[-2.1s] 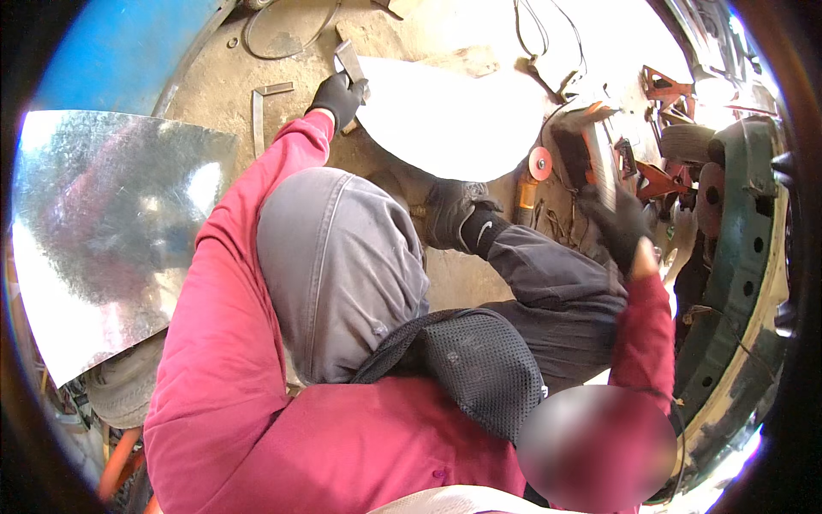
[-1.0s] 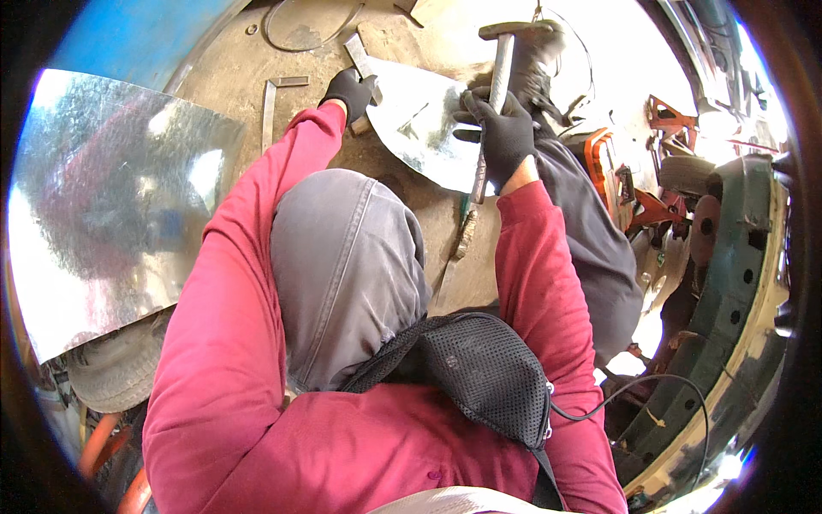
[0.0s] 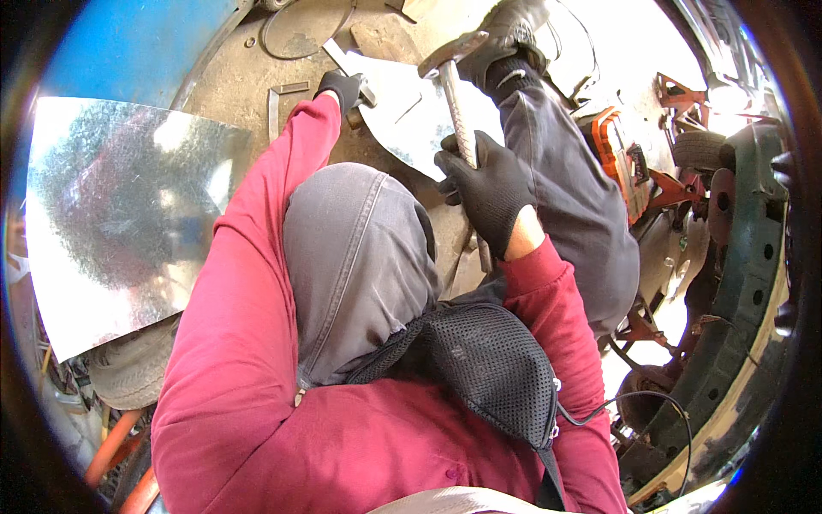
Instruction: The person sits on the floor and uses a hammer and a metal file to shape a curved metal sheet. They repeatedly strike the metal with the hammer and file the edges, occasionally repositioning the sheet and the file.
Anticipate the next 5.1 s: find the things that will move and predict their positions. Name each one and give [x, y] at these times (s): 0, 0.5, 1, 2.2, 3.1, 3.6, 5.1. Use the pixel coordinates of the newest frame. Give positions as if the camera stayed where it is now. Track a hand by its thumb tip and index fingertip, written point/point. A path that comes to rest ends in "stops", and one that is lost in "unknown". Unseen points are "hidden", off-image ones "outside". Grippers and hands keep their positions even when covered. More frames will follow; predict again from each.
metal-handled hammer: [457, 109] [441, 98] [588, 86] [482, 40] [426, 41] [468, 10] [472, 15]
flat metal file: [347, 67] [319, 64] [364, 55] [354, 73] [363, 80] [367, 88] [362, 82]
left hand: [364, 72]/[365, 77] [334, 76]/[334, 71] [373, 69]/[368, 71] [362, 85]/[354, 91] [371, 90]/[358, 96] stops
right hand: [443, 156]/[449, 156] [428, 145]/[434, 140] [597, 138]/[604, 121] [517, 71]/[504, 45] [472, 71]/[453, 42] [455, 61]/[429, 31] [467, 34]/outside

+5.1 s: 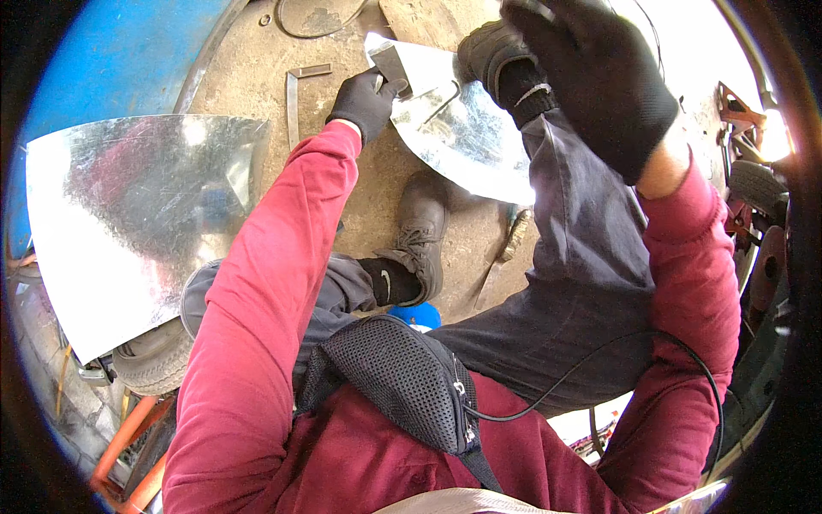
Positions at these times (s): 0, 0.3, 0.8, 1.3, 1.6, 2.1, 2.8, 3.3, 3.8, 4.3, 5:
metal-handled hammer: [529, 8] [452, 30] [479, 20] [514, 9] [446, 42] [450, 40] [455, 38] [464, 35] [473, 36] [548, 26] [486, 43]
flat metal file: [392, 71] [396, 70] [394, 69] [386, 68] [409, 75] [396, 67] [409, 73] [415, 73] [421, 69] stops
left hand: [404, 83]/[393, 85] [405, 85]/[392, 89] [405, 81]/[392, 85] [401, 83]/[390, 84] [415, 84]/[399, 83] [407, 82]/[392, 85] [415, 82]/[400, 86] [418, 83]/[410, 78] [424, 79]/[410, 78] [426, 78]/[415, 77] [420, 74]/[410, 80]
right hand: [521, 35]/outside [515, 74]/[476, 29] [510, 48]/outside [539, 39]/outside [514, 92]/[479, 57] [524, 44]/outside [512, 90]/[481, 57] [521, 95]/[485, 42] [523, 89]/[498, 47] [540, 75]/[511, 33] [542, 88]/[510, 46]

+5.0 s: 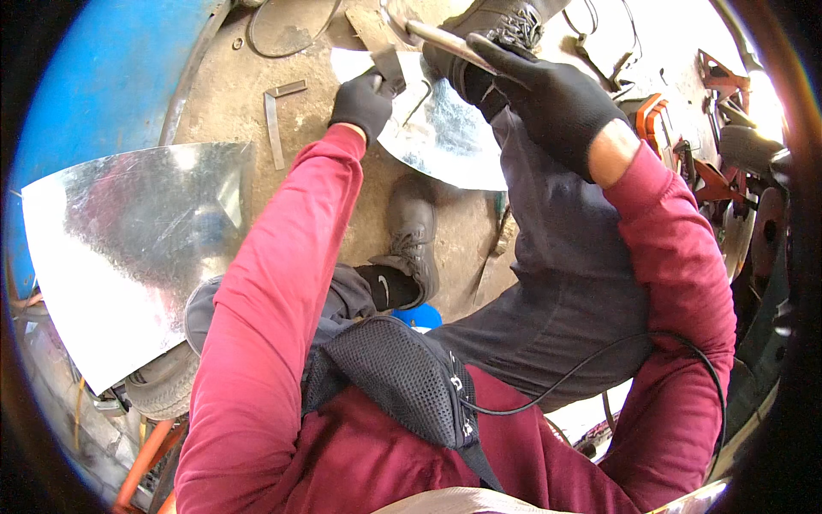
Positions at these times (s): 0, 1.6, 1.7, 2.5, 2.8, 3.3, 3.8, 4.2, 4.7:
metal-handled hammer: [446, 42] [518, 38] [527, 34] [496, 31] [511, 37] [679, 137] [649, 294] hidden hidden
flat metal file: [389, 69] [405, 63] [408, 64] [421, 52] [431, 54] [327, 78] [288, 141] [272, 132] [299, 109]
left hand: [393, 80]/[384, 87] [408, 77]/[401, 75] [410, 76]/[403, 75] [416, 66]/[416, 59] [421, 70]/[427, 63] [348, 89]/[345, 90] [291, 132]/[302, 124] [281, 121]/[292, 118] [323, 97]/[332, 120]
right hand: [508, 80]/[470, 42] [532, 78]/[511, 22] [536, 77]/[518, 19] [535, 85]/[516, 33] [537, 85]/[523, 39] [641, 125]/[662, 56] [626, 327]/[624, 320] [567, 345]/[563, 343] [557, 343]/[554, 340]

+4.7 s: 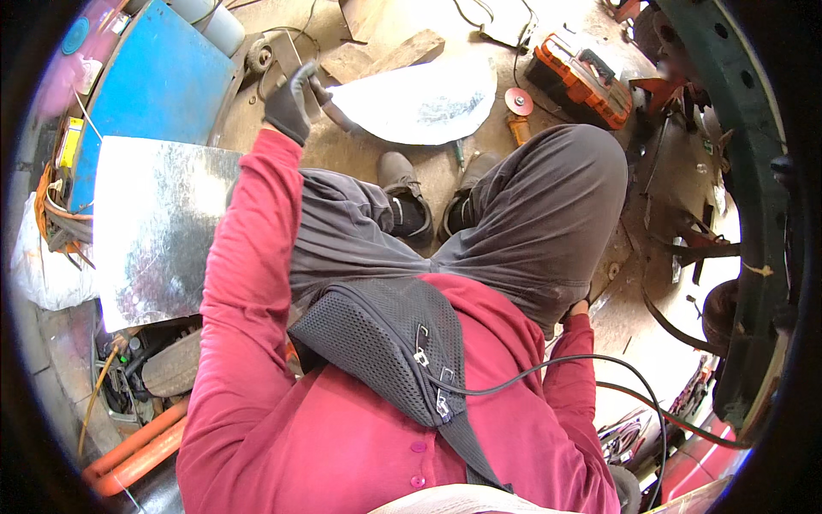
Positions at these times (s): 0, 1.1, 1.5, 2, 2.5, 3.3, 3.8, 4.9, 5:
curved shiny metal sheet: [417, 103] [417, 103] [409, 89] [431, 20] [444, 11] [458, 16] [448, 23] [492, 52] [485, 57]
flat metal file: [295, 71] [323, 15] [319, 18] outside outside outside outside [338, 102] [307, 118]
narrow weathered wooden plank: [402, 57] [402, 57] [402, 57] [402, 57] [402, 57] [402, 57] [402, 57] [364, 57] [338, 64]
left hand: [305, 63]/[311, 75] outside outside outside outside outside outside [347, 112]/[322, 98] [321, 126]/[298, 116]
right hand: [575, 276]/[573, 278] [452, 132]/[452, 150] [435, 128]/[430, 128] [491, 74]/[501, 46] [502, 64]/[510, 37] [520, 71]/[520, 41] [510, 79]/[513, 47] [545, 109]/[545, 75] [540, 112]/[540, 79]

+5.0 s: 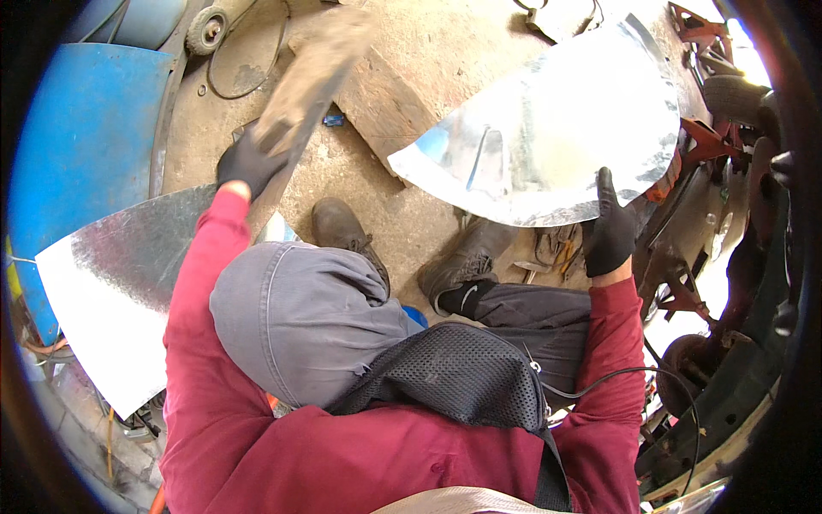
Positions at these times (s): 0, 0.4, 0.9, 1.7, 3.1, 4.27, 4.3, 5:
curved shiny metal sheet: [552, 131] [459, 110] [412, 87] stops
metal-handled hammer: [530, 272] [530, 272] [530, 272] [530, 272] [530, 272] [532, 276] [533, 277] [522, 385]
flat metal file: [270, 139] [206, 210] [235, 182] [296, 41] [286, 151] [86, 268] [86, 272] [100, 220]
narrow weathered wooden plank: [306, 100] [219, 173] [230, 171] stops
left hand: [289, 155]/[258, 132] [232, 202]/[221, 215] [251, 176]/[228, 175] [304, 39]/[288, 38] [302, 150]/[293, 153] [62, 268]/[78, 225] [63, 272]/[79, 228] [89, 220]/[105, 171]
right hand: [587, 206]/[607, 168] [501, 156]/[505, 126] [463, 94]/[472, 109] [439, 141]/[466, 140] [592, 182]/[589, 185] [513, 277]/[529, 277] [514, 278]/[532, 278] [523, 289]/[533, 289]

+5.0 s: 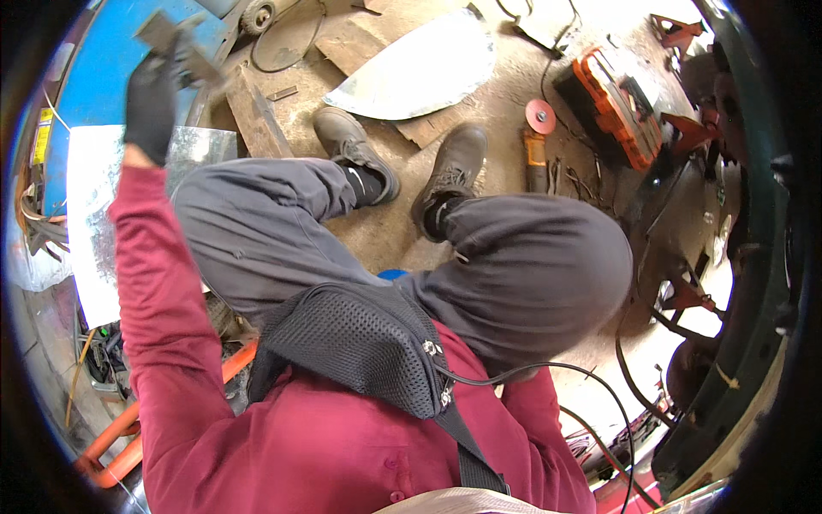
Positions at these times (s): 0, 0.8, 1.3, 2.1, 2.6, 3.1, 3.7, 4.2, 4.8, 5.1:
metal-handled hammer: [520, 375] [504, 33] [457, 43] [479, 65] [414, 41] [335, 18] [363, 30] [364, 21] [380, 28] [361, 1]
flat metal file: [182, 49] [354, 77] [350, 76] [352, 84] [354, 80] [359, 76] [361, 71] stops
left hand: [183, 35]/[200, 25] [366, 71]/[364, 77] [363, 74]/[361, 81] [361, 81]/[359, 85] [371, 77]/[366, 84] [372, 75]/[367, 84] [374, 69]/[370, 79] stops
right hand: [522, 276]/[532, 277] [522, 57]/[519, 49] [483, 58]/[472, 40] [504, 82]/[498, 69] [450, 47]/[425, 26] [412, 33]/[384, 7] [420, 39]/[392, 15] [422, 31]/[395, 10] [433, 37]/[405, 17] [423, 24]/outside

